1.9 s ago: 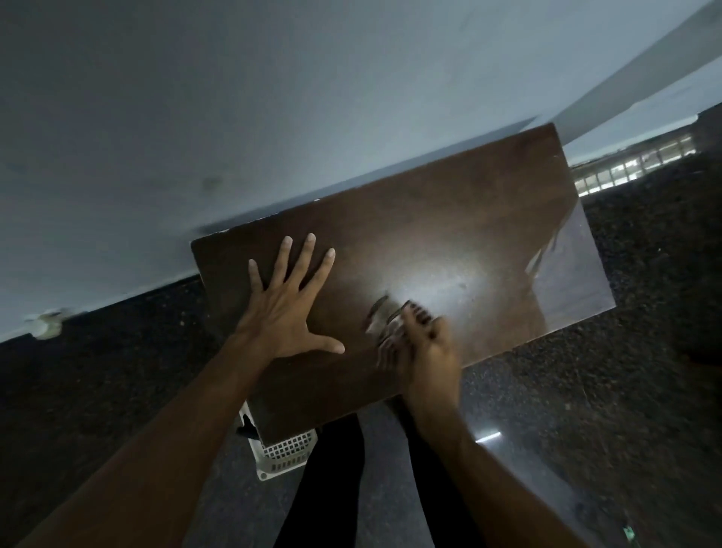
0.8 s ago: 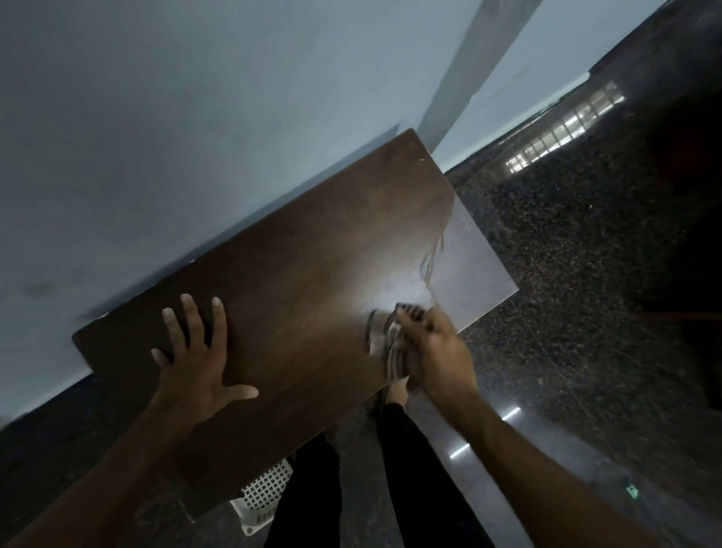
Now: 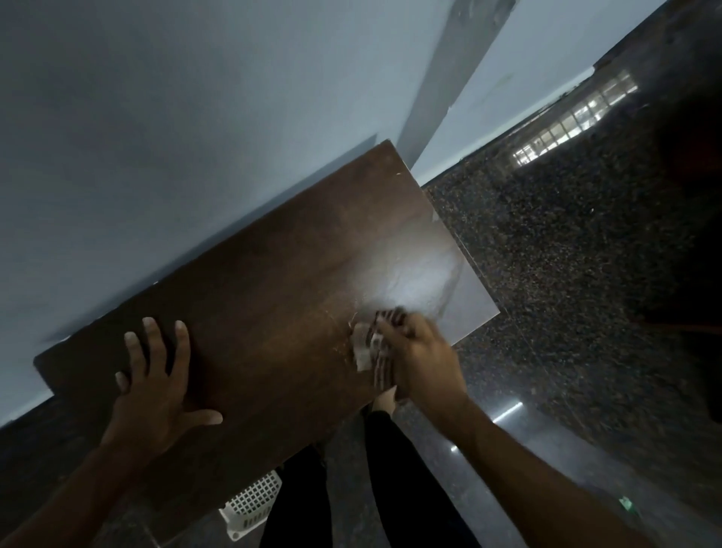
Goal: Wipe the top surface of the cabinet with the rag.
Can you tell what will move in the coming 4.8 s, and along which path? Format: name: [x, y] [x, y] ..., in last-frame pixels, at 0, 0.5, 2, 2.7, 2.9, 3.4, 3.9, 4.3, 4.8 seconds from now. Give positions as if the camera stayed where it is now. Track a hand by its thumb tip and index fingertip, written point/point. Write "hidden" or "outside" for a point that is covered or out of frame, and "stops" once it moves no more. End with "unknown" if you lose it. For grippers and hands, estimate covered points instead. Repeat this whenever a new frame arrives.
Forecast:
brown striped rag: [375, 343] [425, 236] [370, 372] [305, 418] [326, 405] [315, 281] [253, 418] [195, 289] [136, 421]
left hand: [228, 429]/[179, 331] [226, 429]/[178, 331] [227, 432]/[182, 331] [229, 424]/[180, 329] [228, 421]/[176, 327] [175, 402]/[124, 355] [76, 406]/[35, 373] [37, 413]/[11, 385] [42, 420]/[24, 384]
right hand: [380, 353]/[380, 325] [441, 232]/[437, 213] [379, 398]/[376, 359] [307, 442]/[294, 431] [332, 402]/[330, 397] [332, 298]/[331, 265] [268, 419]/[245, 408] [204, 295]/[202, 271] [133, 421]/[141, 410]

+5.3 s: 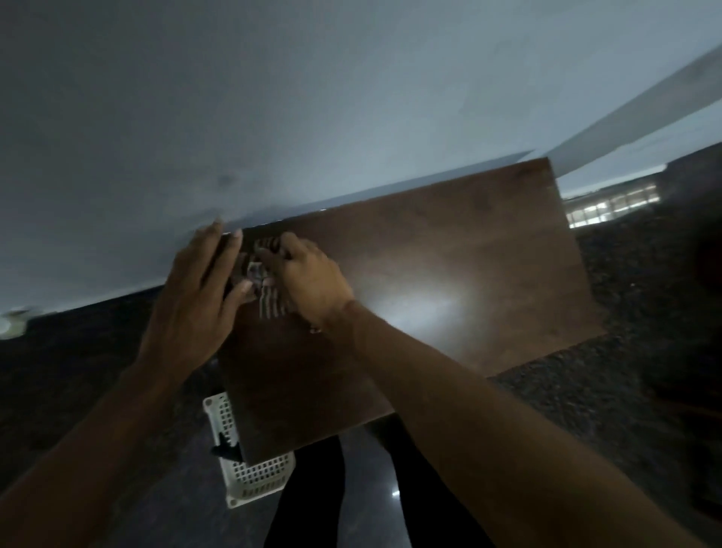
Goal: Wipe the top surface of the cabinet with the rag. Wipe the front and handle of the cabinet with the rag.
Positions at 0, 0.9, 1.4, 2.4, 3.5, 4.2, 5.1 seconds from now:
brown striped rag: [263, 280] [543, 284] [475, 356] [381, 406] [462, 423] [420, 452] [412, 378]
left hand: [245, 276]/[231, 234] [302, 344]/[263, 304] [283, 398]/[265, 370] [330, 377]/[281, 349] [456, 473]/[434, 444] [424, 448]/[426, 439] [384, 412]/[363, 378]
right hand: [270, 267]/[264, 251] [563, 283]/[563, 261] [487, 370]/[481, 340] [391, 409]/[395, 402] [476, 429]/[478, 406] [426, 477]/[425, 447] [410, 386]/[416, 376]

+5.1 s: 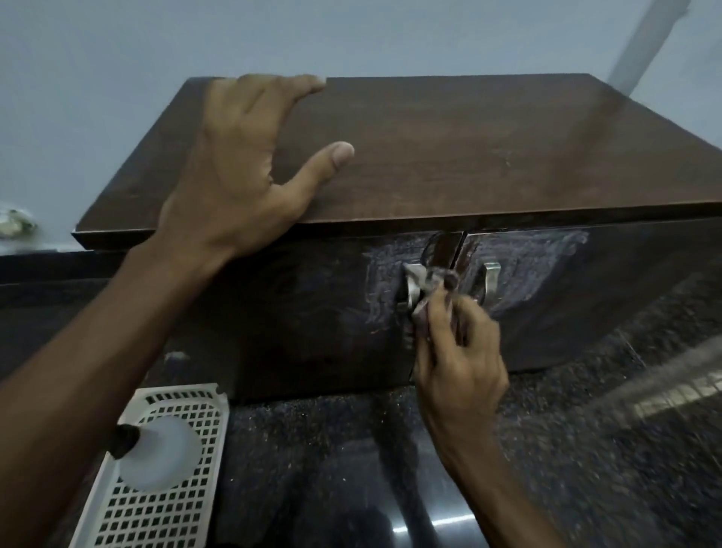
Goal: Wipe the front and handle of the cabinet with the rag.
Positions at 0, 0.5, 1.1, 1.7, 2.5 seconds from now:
brown striped rag: [429, 294] [420, 274] [421, 295] [421, 314] [428, 307]
left hand: [341, 137]/[316, 80] [377, 238]/[364, 129] [380, 236]/[365, 121] [379, 243]/[371, 132] [382, 244]/[383, 136]
right hand: [427, 316]/[436, 289] [444, 302]/[435, 258] [435, 316]/[433, 274] [428, 337]/[418, 303] [435, 327]/[418, 295]

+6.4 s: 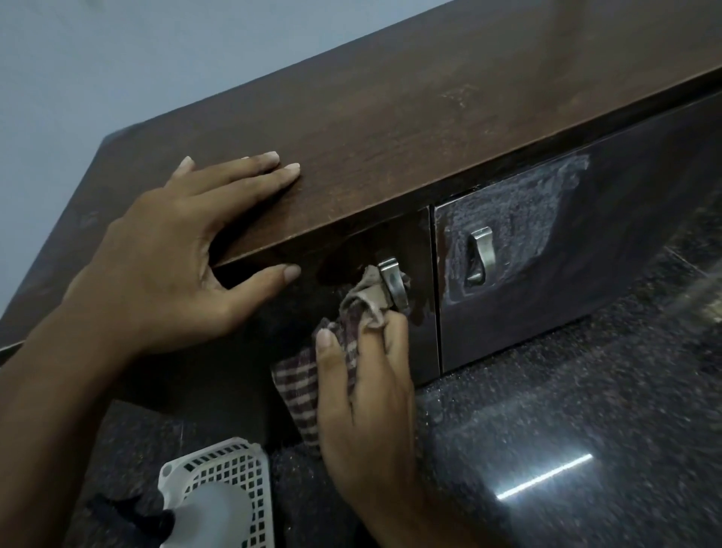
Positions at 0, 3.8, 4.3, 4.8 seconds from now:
brown striped rag: [327, 356] hidden [236, 328] [305, 338]

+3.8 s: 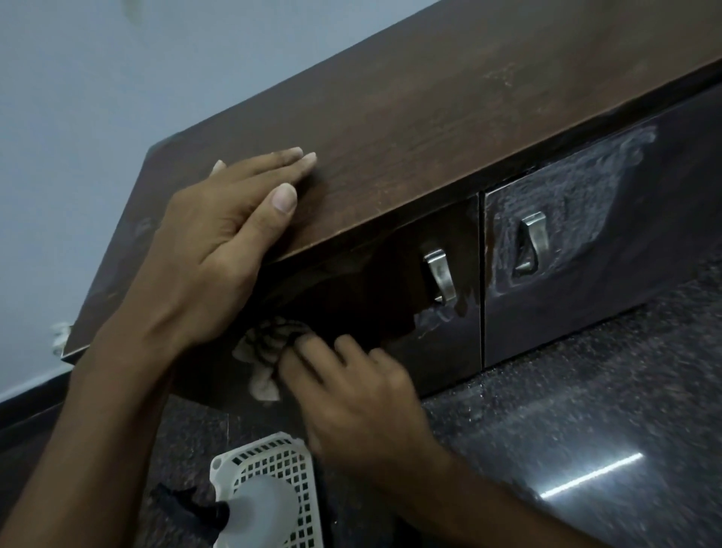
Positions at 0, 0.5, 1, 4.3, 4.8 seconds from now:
brown striped rag: hidden [284, 324] [350, 332] hidden hidden

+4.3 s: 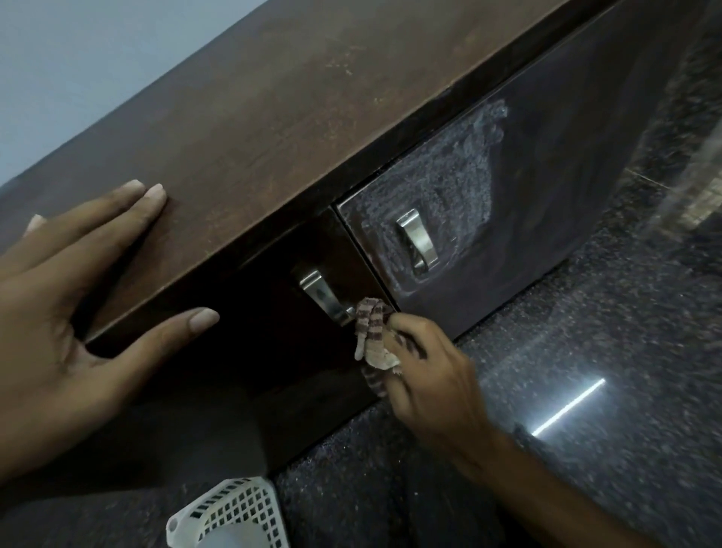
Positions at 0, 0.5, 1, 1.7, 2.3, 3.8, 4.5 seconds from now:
brown striped rag: hidden hidden [390, 381] [353, 363] [376, 337] [480, 158] [371, 255]

